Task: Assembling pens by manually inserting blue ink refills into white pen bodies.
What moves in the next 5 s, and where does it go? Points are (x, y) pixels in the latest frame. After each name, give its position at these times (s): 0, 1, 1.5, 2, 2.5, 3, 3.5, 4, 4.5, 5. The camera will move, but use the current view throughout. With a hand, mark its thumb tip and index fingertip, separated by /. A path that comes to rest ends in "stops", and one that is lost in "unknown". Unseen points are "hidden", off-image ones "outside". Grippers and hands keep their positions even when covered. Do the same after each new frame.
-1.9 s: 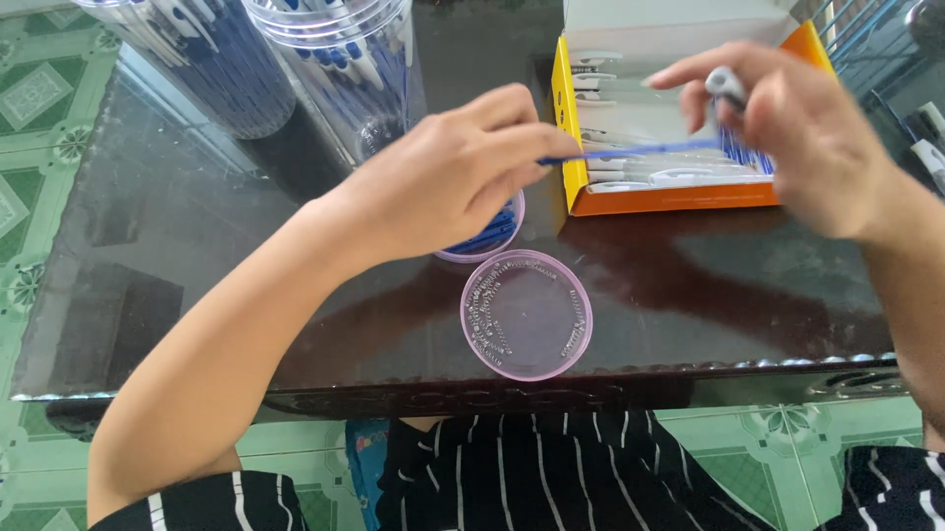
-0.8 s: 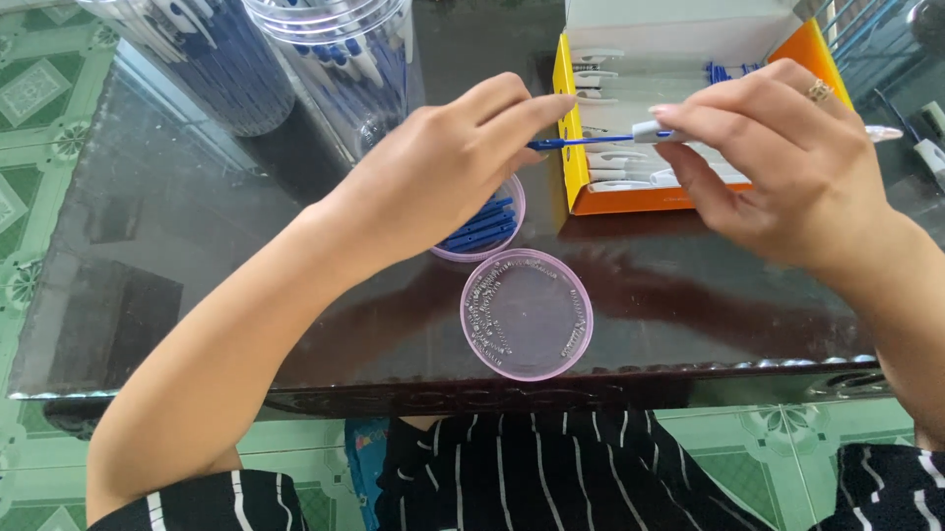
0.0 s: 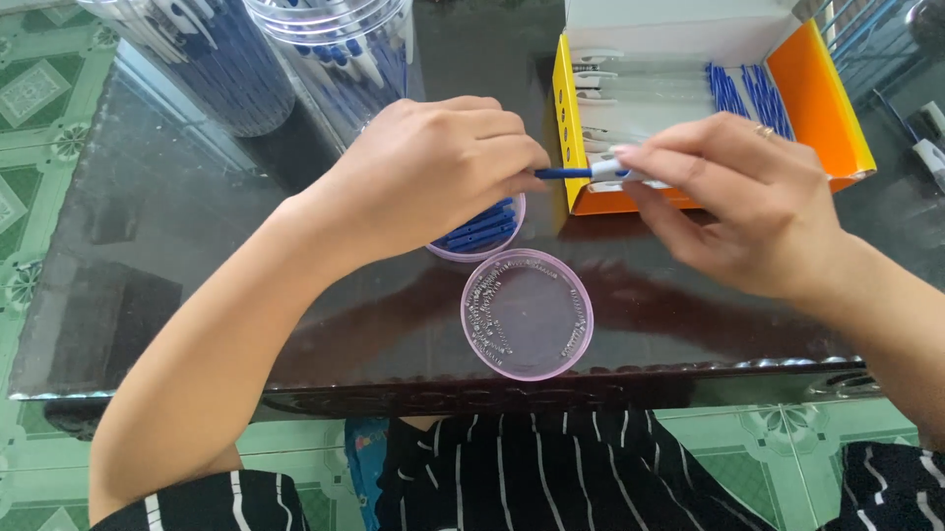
white and clear pen body: (691, 173) (659, 167) hidden hidden hidden hidden hidden hidden hidden hidden
white and clear pen body: hidden hidden hidden (675, 91) (678, 97) (667, 121) (659, 134) (658, 167) (645, 177) (627, 171)
blue pen plunger: (561, 174) (575, 130) hidden hidden hidden hidden hidden hidden hidden hidden
left hand: (536, 188)/(533, 166) (549, 139)/(554, 153) unknown
right hand: (631, 174)/(620, 155) (664, 184)/(696, 117) (648, 158)/(637, 135) (687, 100)/(678, 99) (672, 104)/(669, 99) (665, 132)/(650, 118) (654, 148)/(640, 133) (647, 170)/(649, 160) (622, 188)/(622, 166) (637, 194)/(625, 174)

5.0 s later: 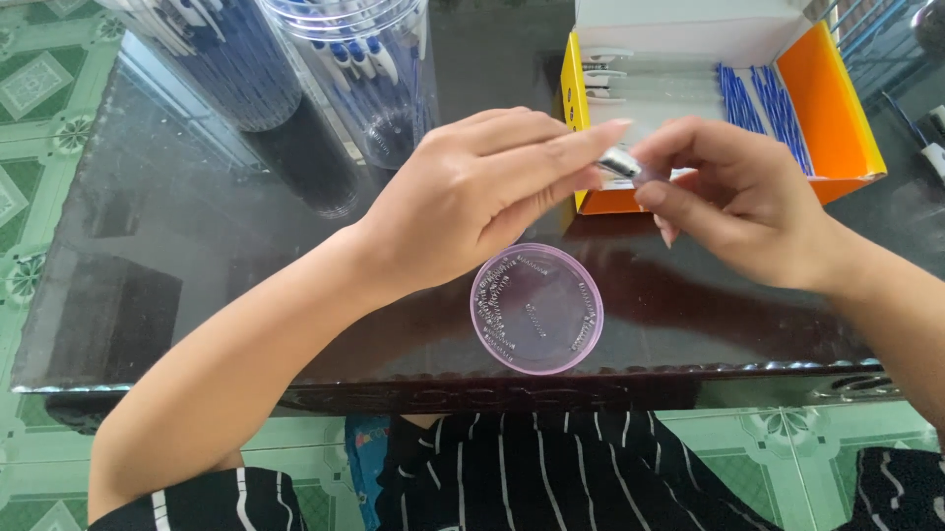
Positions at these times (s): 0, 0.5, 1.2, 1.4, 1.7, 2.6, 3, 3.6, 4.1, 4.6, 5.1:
white and clear pen body: (638, 171) (858, 25) (786, 59) (808, 47) (771, 144) (754, 152) (745, 159) (733, 198) (792, 65) (743, 112) (727, 156)
thin blue ink refill: hidden hidden hidden (711, 70) (665, 162) (650, 178) (649, 178) (637, 214) (637, 118) (613, 141) (604, 179)
blue pen plunger: hidden hidden hidden (518, 145) (539, 162) (548, 184) (550, 184) (563, 225) (534, 168) (508, 170) (513, 187)
left hand: (581, 183)/(619, 132) (486, 207)/(473, 189) (476, 183)/(477, 176) (487, 170)/(498, 151) (501, 171)/(523, 153) (507, 190)/(521, 175) (503, 186)/(513, 181) (551, 234)/(592, 211) (531, 184)/(560, 168) (513, 182)/(543, 165) (527, 196)/(561, 180)
right hand: (647, 195)/(635, 175) (764, 43)/(831, 89) (768, 95)/(788, 91) (752, 94)/(740, 95) (706, 169)/(677, 158) (692, 175)/(655, 171) (682, 178)/(654, 171) (651, 223)/(630, 208) (782, 67)/(731, 63) (688, 115)/(688, 75) (653, 159)/(646, 137)

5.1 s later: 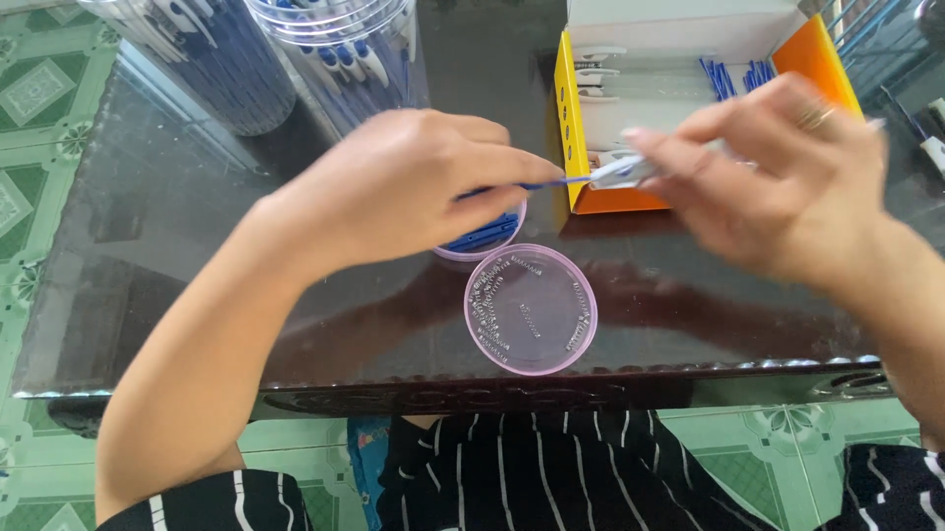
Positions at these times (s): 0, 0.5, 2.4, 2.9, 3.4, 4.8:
white and clear pen body: (716, 153) (660, 176) hidden hidden hidden hidden
white and clear pen body: hidden hidden hidden (663, 141) (671, 179) (879, 9)
blue pen plunger: (502, 187) (559, 190) hidden hidden hidden hidden
left hand: (516, 196)/(550, 180) (550, 197)/(587, 153) unknown
right hand: (642, 157)/(635, 135) (617, 177)/(619, 161) (651, 182)/(635, 158) (661, 163)/(650, 139) (648, 202)/(635, 181) (768, 39)/(861, 57)

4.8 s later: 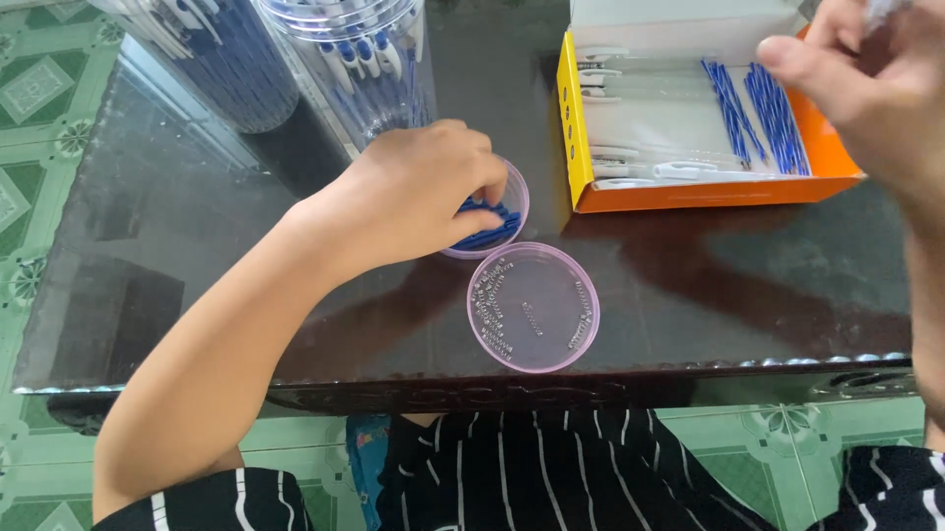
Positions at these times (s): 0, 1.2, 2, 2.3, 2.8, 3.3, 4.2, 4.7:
white and clear pen body: (881, 12) (728, 171) (706, 178) (743, 92) (811, 65) (703, 128) (695, 178) (682, 206)
thin blue ink refill: hidden (660, 180) (657, 191) (665, 174) (650, 86) (614, 146) hidden hidden
blue pen plunger: hidden (516, 179) (561, 196) (559, 175) (523, 114) (563, 151) (577, 186) (585, 211)
left hand: (492, 220)/(480, 211) (525, 188)/(529, 178) (551, 206)/(562, 189) (549, 187)/(560, 168) (514, 121)/(527, 106) (552, 161)/(552, 143) (570, 206)/(555, 180) (596, 223)/(577, 205)
right hand: (772, 41)/(864, 59) (694, 209)/(662, 196) (665, 213)/(647, 198) (775, 118)/(710, 107) (761, 80)/(742, 47) (670, 140)/(649, 96) (654, 176)/(657, 150) (646, 206)/(655, 201)

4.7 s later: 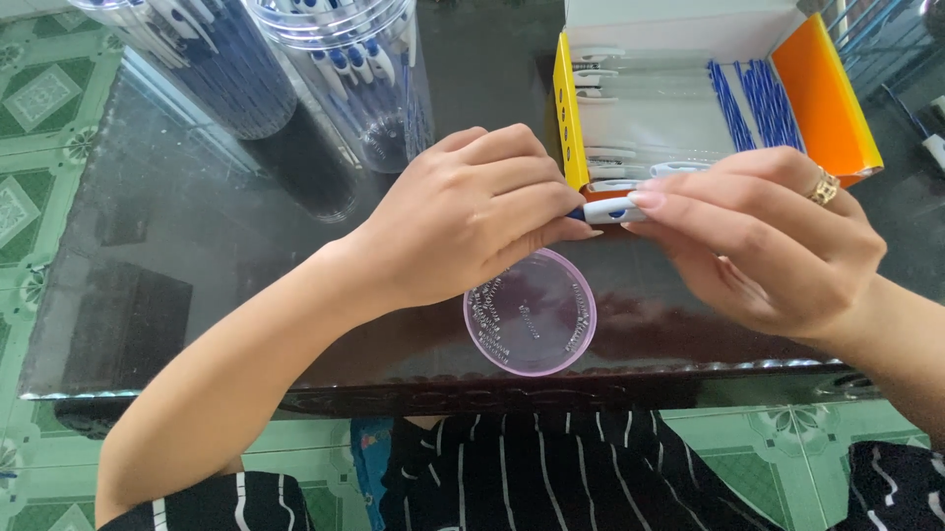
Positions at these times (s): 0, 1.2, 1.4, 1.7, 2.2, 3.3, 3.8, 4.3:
white and clear pen body: hidden (662, 145) (674, 107) (740, 12) (649, 195) (630, 202) (626, 217) (738, 122)
small metal spring: (529, 322) (529, 322) (529, 322) (543, 287) (571, 221) hidden hidden hidden
right hand: (636, 208)/(645, 204) (663, 162)/(658, 157) (689, 119)/(684, 118) (739, 35)/(733, 66) (637, 209)/(617, 194) (614, 201)/(608, 187) (624, 230)/(603, 209) (679, 203)/(688, 169)

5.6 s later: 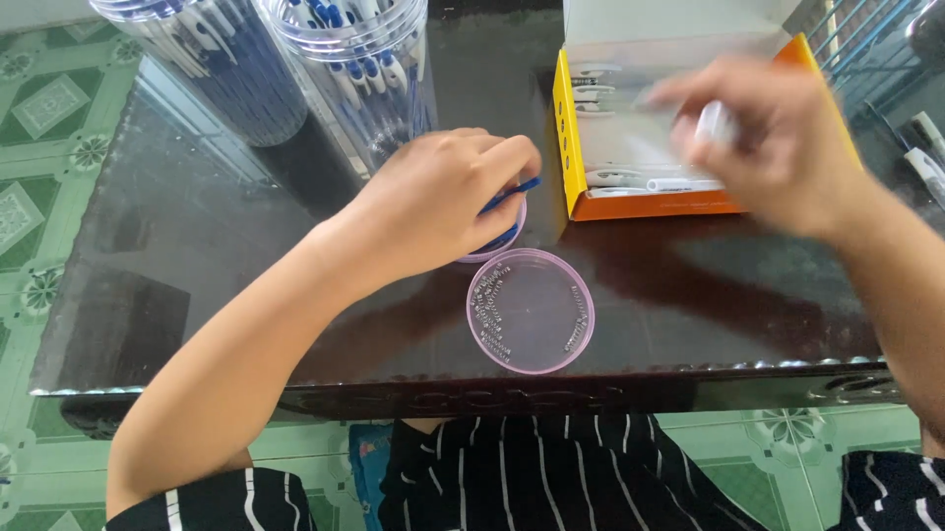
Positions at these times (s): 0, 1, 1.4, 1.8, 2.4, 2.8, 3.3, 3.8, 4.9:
white and clear pen body: (715, 125) (693, 222) (687, 230) (682, 240) (740, 111) (738, 109) (689, 198) (677, 173) hidden
thin blue ink refill: hidden (627, 206) (628, 210) (636, 221) (597, 125) (592, 126) (655, 202) hidden hidden
blue pen plunger: (512, 193) (541, 190) (552, 206) (563, 222) (477, 154) (478, 155) (555, 214) (560, 173) hidden
left hand: (514, 197)/(517, 185) (518, 189)/(531, 185) (526, 202)/(553, 190) (558, 233)/(572, 208) (506, 148)/(518, 140) (506, 153)/(515, 144) (561, 218)/(561, 208) (581, 225)/(577, 141) unknown
right hand: (679, 139)/(659, 104) (647, 218)/(608, 201) (637, 225)/(602, 206) (623, 239)/(595, 204) (704, 118)/(672, 96) (684, 125)/(670, 88) (637, 201)/(600, 196) (626, 166)/(622, 156) (670, 125)/(711, 46)

